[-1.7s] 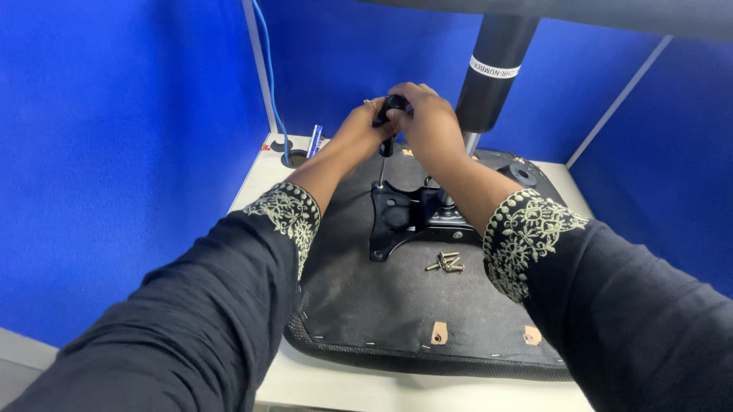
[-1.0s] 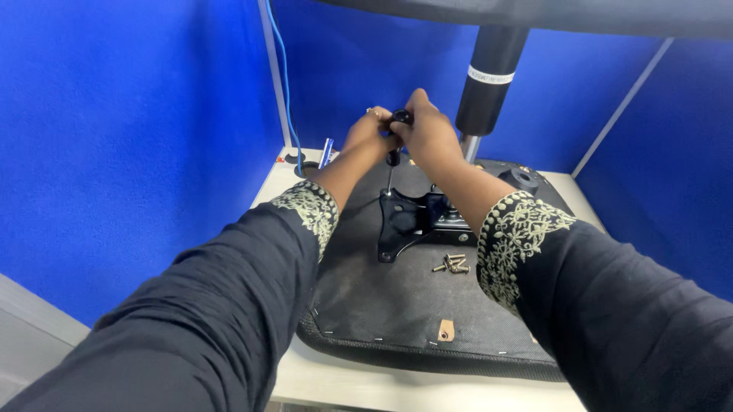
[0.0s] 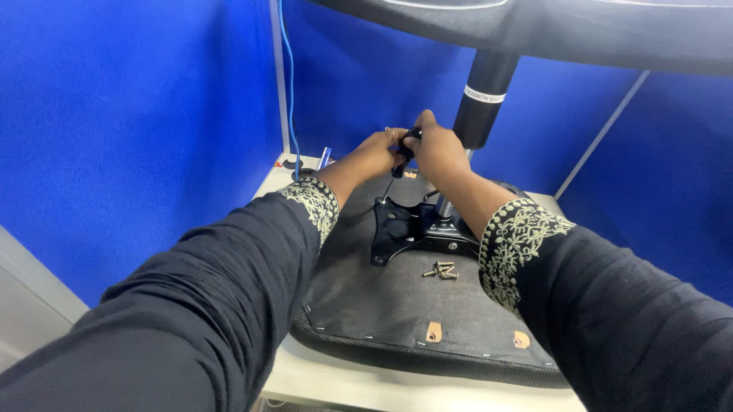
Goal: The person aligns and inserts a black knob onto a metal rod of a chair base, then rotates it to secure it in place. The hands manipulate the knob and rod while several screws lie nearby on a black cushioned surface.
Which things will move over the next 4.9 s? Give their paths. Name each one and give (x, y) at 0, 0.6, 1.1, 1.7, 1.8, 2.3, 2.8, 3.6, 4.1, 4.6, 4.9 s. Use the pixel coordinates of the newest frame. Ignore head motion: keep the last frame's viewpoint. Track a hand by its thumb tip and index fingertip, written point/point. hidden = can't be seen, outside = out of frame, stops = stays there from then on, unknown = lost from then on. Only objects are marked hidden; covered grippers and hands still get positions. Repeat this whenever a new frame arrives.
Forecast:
black T-handle screwdriver: (402, 159) (402, 153) (396, 150) (396, 145) (397, 144) (400, 146) (400, 143) (400, 134) stops
left hand: (405, 160)/(419, 137) (393, 162)/(411, 132) (400, 150)/(400, 132) (405, 148)/(402, 129) (402, 146)/(405, 127) (403, 149)/(393, 136) (406, 143)/(402, 127) (409, 134)/(402, 117) (409, 122)/(406, 117) (409, 125)/(405, 124) (413, 134)/(396, 123)
right hand: (408, 139)/(421, 128) (414, 136)/(411, 118) (403, 133)/(399, 114) (394, 119)/(403, 106) (400, 119)/(404, 107) (390, 125)/(406, 112) (393, 123)/(412, 94) (407, 116)/(412, 99) (406, 116)/(412, 100) (406, 117)/(411, 99) (397, 117)/(415, 105)

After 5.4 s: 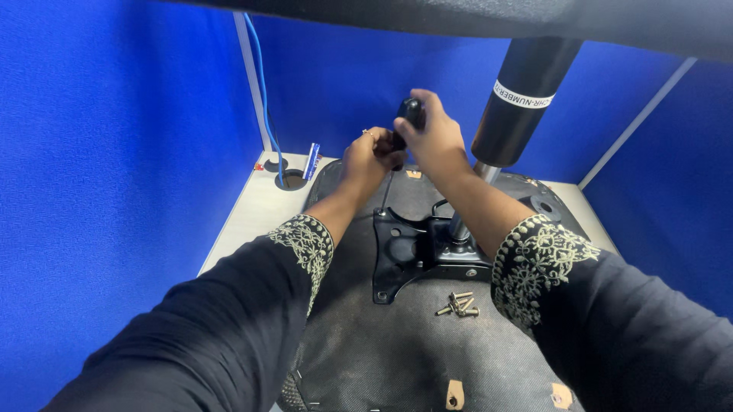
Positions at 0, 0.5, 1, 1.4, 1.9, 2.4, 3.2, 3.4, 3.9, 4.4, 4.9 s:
left hand: (404, 155)/(398, 141) (398, 157)/(403, 149) (405, 162)/(393, 150) (404, 142)/(400, 110) (403, 145)/(395, 125) (400, 139)/(393, 112) (406, 141)/(397, 109) (405, 141)/(396, 100) (402, 138)/(391, 117) (412, 140)/(405, 110) (410, 143)/(399, 120)
right hand: (398, 122)/(416, 93) (401, 134)/(418, 85) (392, 137)/(415, 109) (396, 139)/(406, 91) (387, 129)/(406, 81) (390, 128)/(408, 102) (387, 131)/(409, 101) (391, 132)/(403, 100) (387, 129)/(406, 101) (405, 125)/(413, 100) (397, 132)/(421, 102)

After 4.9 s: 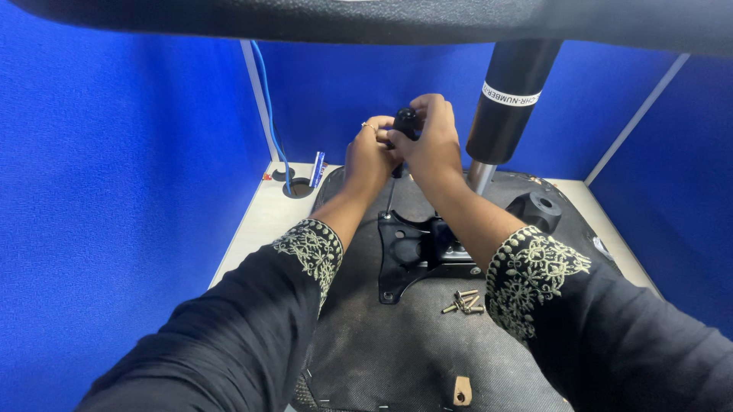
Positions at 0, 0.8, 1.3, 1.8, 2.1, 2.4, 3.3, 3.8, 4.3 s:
right hand: (393, 135)/(415, 105) (387, 137)/(404, 102) (390, 136)/(405, 113) (392, 140)/(405, 100) (393, 140)/(403, 109) (395, 141)/(407, 112) (382, 132)/(403, 114) (397, 125)/(395, 94) (394, 135)/(400, 103)

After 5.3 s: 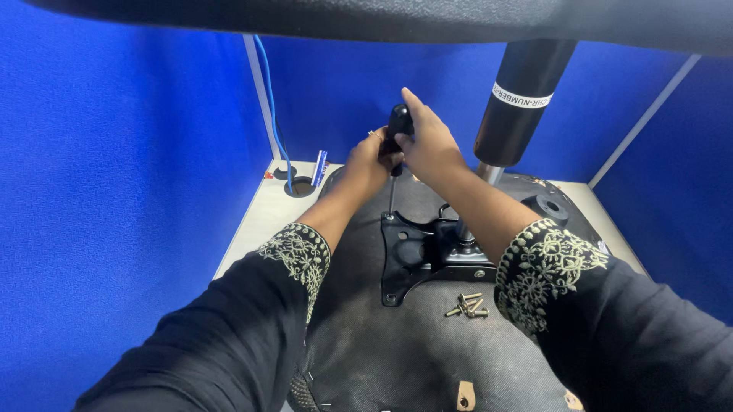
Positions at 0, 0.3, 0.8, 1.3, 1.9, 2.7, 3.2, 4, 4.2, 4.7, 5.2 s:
black T-handle screwdriver: (396, 144) (398, 149) (397, 153) (399, 170) (400, 177) (401, 176) (403, 181) (404, 184) (403, 183) (400, 173) (396, 177)
small metal screw: (389, 216) (389, 217) (387, 221) (387, 229) (388, 233) stops
left hand: (403, 154)/(400, 125) (403, 161)/(393, 138) (405, 150)/(402, 120) (400, 159)/(404, 144) (400, 174)/(398, 152) (396, 184)/(402, 149) (413, 179)/(413, 153) (412, 186)/(409, 159) (413, 181)/(406, 160) (405, 174)/(412, 141) (400, 181)/(396, 155)
right hand: (398, 138)/(405, 87) (389, 130)/(403, 95) (397, 136)/(408, 114) (393, 156)/(407, 131) (399, 168)/(404, 142) (401, 159)/(417, 146) (403, 167)/(418, 150) (404, 174)/(420, 156) (403, 173)/(420, 151) (404, 158)/(414, 144) (394, 163)/(420, 142)

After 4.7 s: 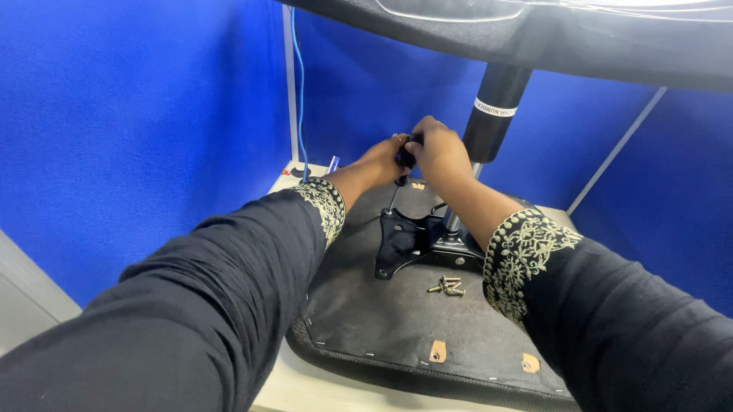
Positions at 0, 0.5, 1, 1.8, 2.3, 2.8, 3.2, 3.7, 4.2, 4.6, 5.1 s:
black T-handle screwdriver: (405, 164) (402, 165) (405, 162) (402, 152) (405, 154) (404, 150) (404, 153) (407, 154) (408, 151) (405, 146) (402, 144)
left hand: (409, 169)/(418, 143) (405, 171)/(404, 151) (406, 170)/(404, 142) (407, 162)/(410, 142) (409, 164)/(398, 152) (412, 147)/(408, 126) (407, 154)/(407, 133) (417, 159)/(407, 140) (409, 153)/(413, 139) (417, 150)/(399, 136) (403, 156)/(407, 137)
right hand: (410, 146)/(419, 136) (402, 149)/(424, 135) (411, 146)/(415, 128) (412, 133)/(414, 119) (397, 140)/(416, 126) (402, 140)/(417, 113) (409, 143)/(410, 118) (402, 135)/(405, 124) (411, 139)/(419, 124) (404, 134)/(414, 120) (410, 131)/(412, 107)

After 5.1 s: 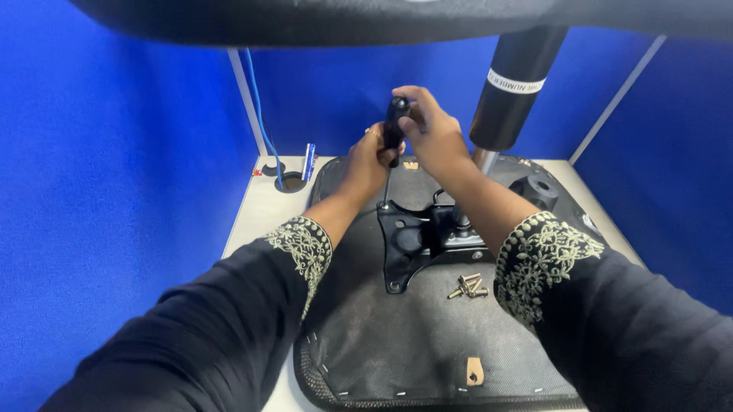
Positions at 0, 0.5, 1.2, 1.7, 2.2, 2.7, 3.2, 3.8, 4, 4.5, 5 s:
black T-handle screwdriver: (394, 138) (402, 145) (393, 143) (398, 143) (396, 140) (400, 147) (398, 146) (409, 142) stops
left hand: (396, 150)/(397, 126) (409, 157)/(395, 144) (395, 147)/(386, 124) (407, 147)/(396, 125) (402, 146)/(387, 126) (408, 153)/(395, 132) (395, 152)/(396, 128) (395, 177)/(392, 164) (383, 209)/(385, 202) (386, 204)/(382, 199) (387, 198)/(379, 193)
right hand: (402, 123)/(401, 93) (395, 127)/(403, 100) (390, 132)/(400, 95) (395, 124)/(407, 108) (391, 133)/(407, 107) (391, 134)/(411, 111) (389, 142)/(402, 105) (402, 134)/(407, 100) stops

